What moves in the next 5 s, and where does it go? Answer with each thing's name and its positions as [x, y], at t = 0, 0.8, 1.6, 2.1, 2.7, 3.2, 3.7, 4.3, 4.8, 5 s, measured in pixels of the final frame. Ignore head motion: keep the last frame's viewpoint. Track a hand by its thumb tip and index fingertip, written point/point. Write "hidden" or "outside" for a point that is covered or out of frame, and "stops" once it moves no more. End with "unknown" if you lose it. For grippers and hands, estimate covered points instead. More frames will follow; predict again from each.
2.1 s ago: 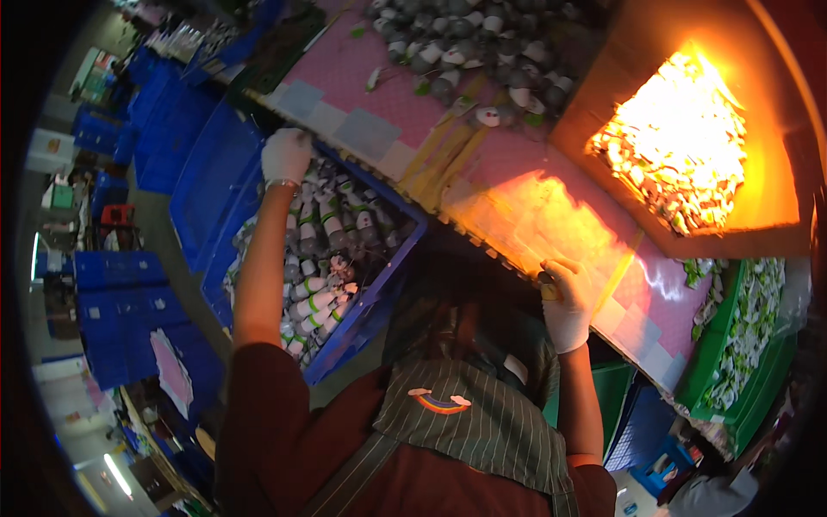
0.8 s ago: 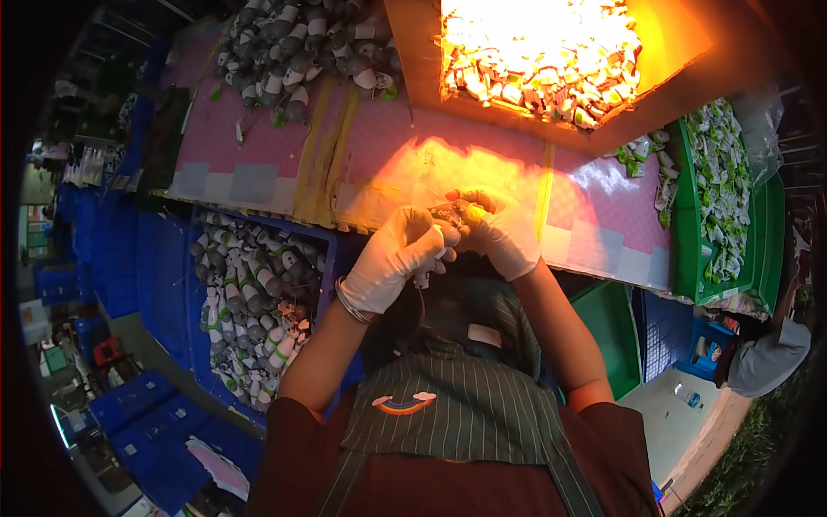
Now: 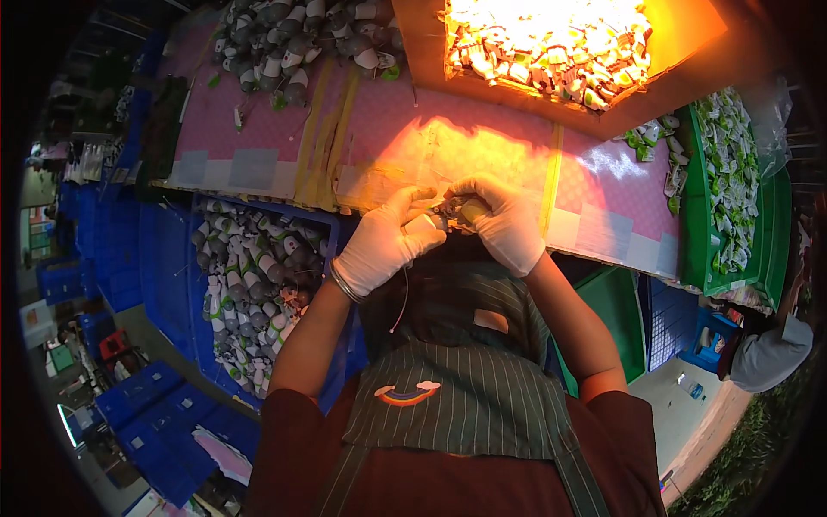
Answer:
grey and white toy body with string: [432, 224] [423, 215] [429, 213] [435, 212] [436, 203] [438, 207] [440, 216] [445, 208] [445, 201] [439, 201]
handful of white plastic toy parts: hidden hidden hidden hidden hidden hidden hidden hidden outside [482, 36]
green and white toy shell: [455, 209] [431, 206] [437, 204] hidden hidden hidden hidden hidden hidden hidden
left hand: [440, 234]/[432, 201] [428, 223]/[436, 194] [436, 227]/[438, 198] [446, 230]/[440, 202] [449, 210]/[448, 199] [454, 212]/[450, 206] [454, 223]/[449, 212] [462, 212]/[457, 202] [461, 207]/[456, 198] [453, 208]/[448, 202]
right hand: [455, 203]/[446, 193] [458, 202]/[438, 211] [450, 209]/[449, 202] [454, 197]/[447, 182] [510, 86]/[513, 83] [557, 7]/[564, 4] outside outside outside [500, 73]/[476, 59]

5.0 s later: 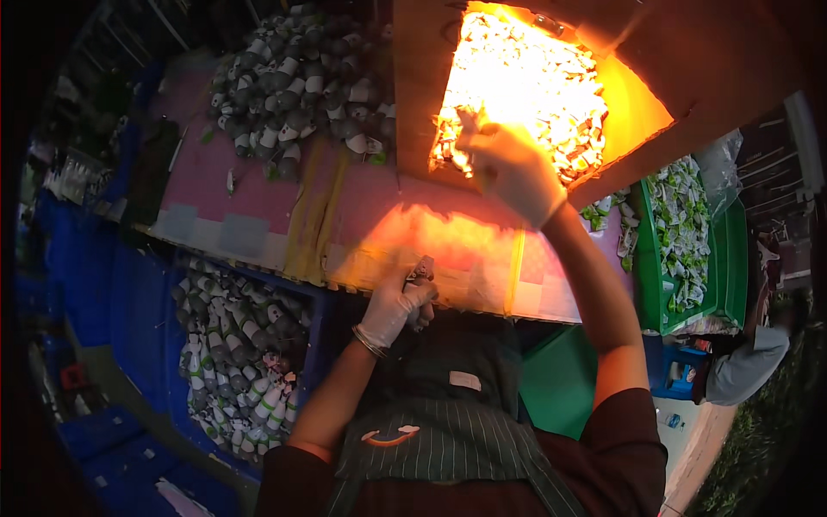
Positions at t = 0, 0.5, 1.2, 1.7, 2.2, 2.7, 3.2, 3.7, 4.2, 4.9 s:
grey and white toy body with string: [419, 278] [414, 284] [418, 284] [419, 283] [435, 286] [443, 291] [443, 293] [435, 286] [437, 286] [423, 286]
handful of white plastic toy parts: [470, 136] [484, 225] stops
white plastic toy joint piece: hidden hidden hidden hidden [521, 235] [475, 262] [473, 257] [457, 253] [457, 246] [445, 238]
green and white toy shell: hidden hidden hidden hidden hidden hidden hidden hidden [605, 238] [448, 279]
left hand: [434, 285]/[427, 280] [434, 289]/[426, 284] [433, 291]/[428, 283] [433, 291]/[428, 286] [454, 294]/[447, 285] [464, 302]/[456, 288] [464, 303]/[458, 284] [460, 299]/[451, 289] [461, 299]/[452, 292] [450, 295]/[440, 269]
right hand: [480, 165]/[461, 154] [501, 206]/[497, 176] [465, 113]/[474, 84] [499, 109]/[501, 104] [528, 238]/[531, 225] [475, 270]/[471, 256] [464, 271]/[465, 257] [569, 245]/[573, 236] [599, 232]/[610, 229] [453, 288]/[457, 266]

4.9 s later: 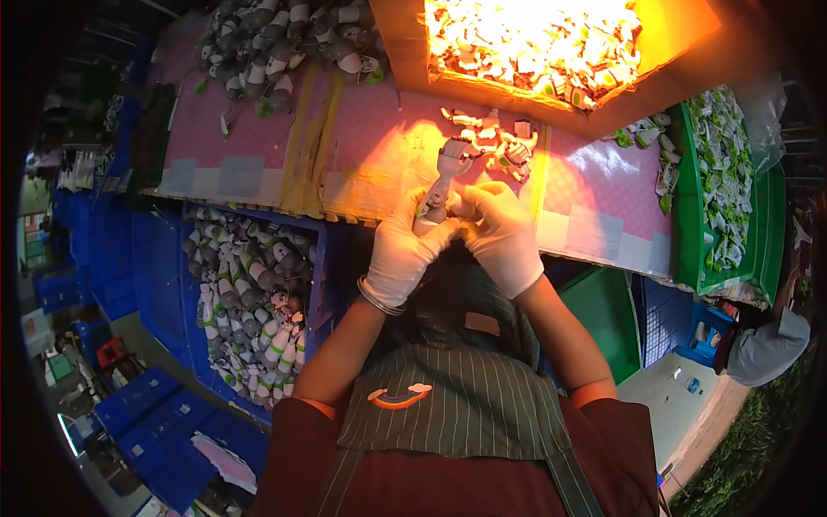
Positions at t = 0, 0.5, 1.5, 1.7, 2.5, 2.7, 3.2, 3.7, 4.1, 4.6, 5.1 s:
grey and white toy body with string: [430, 213] [433, 216] [406, 286] [412, 282] [333, 175] stops
grey and white toy body with string: hidden hidden hidden hidden hidden [278, 60] [210, 85] [431, 233] [439, 240] [432, 245] [432, 221]
white plastic toy joint piece: [454, 159] [463, 164] [447, 247] [456, 236] [373, 128] stops
green and white toy shell: hidden hidden hidden hidden hidden hidden hidden [538, 209] [467, 219] [457, 222] [436, 213]
bunch of green and white toy shells: [642, 132] [642, 132] [642, 132] [642, 132] [642, 132] [614, 144] [615, 157] [616, 164] stops
left hand: [456, 223]/[445, 194] [451, 229]/[441, 190] [439, 258]/[440, 272] [445, 246]/[449, 269] [302, 99]/[291, 80] [282, 60]/[272, 43] [234, 80]/[231, 67] [427, 216]/[444, 196] [456, 245]/[454, 220] [452, 262]/[450, 233] [441, 235]/[435, 205]
right hand: [462, 215]/[465, 190] [444, 219]/[444, 189] [461, 243]/[459, 231] [463, 235]/[463, 218] [632, 148]/[654, 134] [641, 97]/[647, 91] [624, 124]/[624, 112] [546, 190]/[532, 179] [477, 204]/[463, 212] [458, 217]/[446, 216] [453, 220]/[450, 213]

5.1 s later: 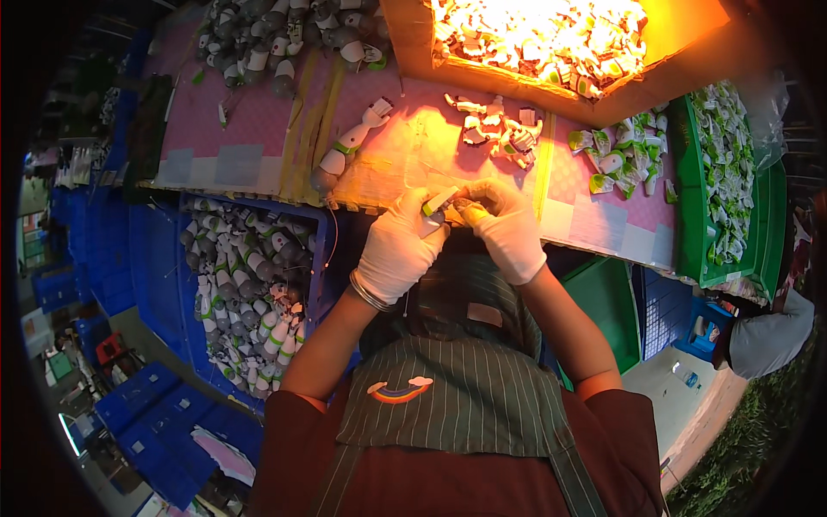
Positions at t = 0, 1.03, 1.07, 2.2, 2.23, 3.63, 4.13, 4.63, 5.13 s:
grey and white toy body with string: [435, 209] [427, 203] [425, 202] [447, 208] [447, 208] [426, 198] [433, 209] [425, 224] [401, 272]
white plastic toy joint piece: hidden [501, 139] [495, 138] [483, 173] [485, 173] [449, 141] [471, 160] [469, 209] [451, 236]
left hand: [444, 223]/[438, 193] [447, 218]/[442, 199] [445, 214]/[441, 197] [466, 225]/[460, 198] [467, 225]/[460, 197] [452, 206]/[442, 176] [455, 218]/[446, 181] [443, 233]/[439, 207] [440, 243]/[439, 242]
right hand: [456, 208]/[453, 201] [498, 149]/[497, 142] [497, 146]/[495, 139] [468, 187]/[467, 177] [470, 185]/[469, 173] [458, 200]/[461, 177] [443, 206]/[447, 175] [501, 176]/[462, 195] [467, 243]/[455, 228]

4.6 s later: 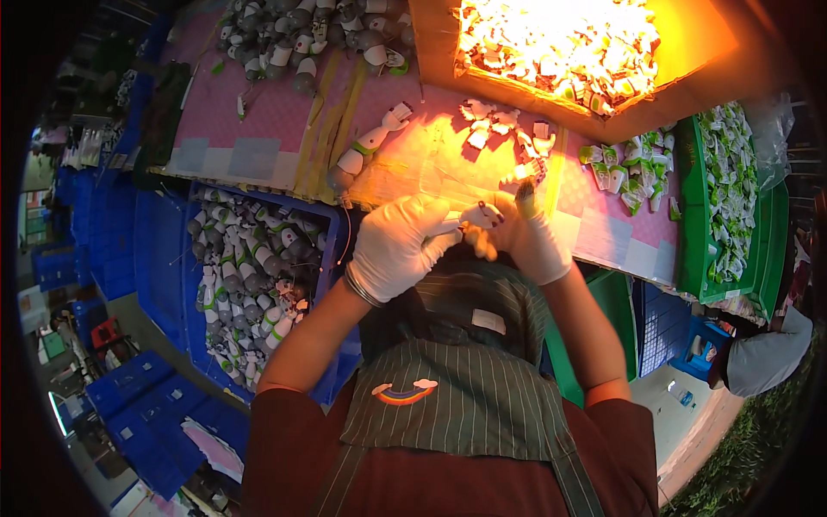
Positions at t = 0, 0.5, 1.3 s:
grey and white toy body with string: [439, 227] [412, 273] [358, 164]
white plastic toy joint piece: [482, 216] [463, 241] [396, 120]
left hand: [456, 237]/[454, 212] [452, 247]/[451, 247] [364, 137]/[358, 116]
right hand: [515, 185]/[476, 202] [478, 249]/[467, 233] [490, 211]/[490, 188]

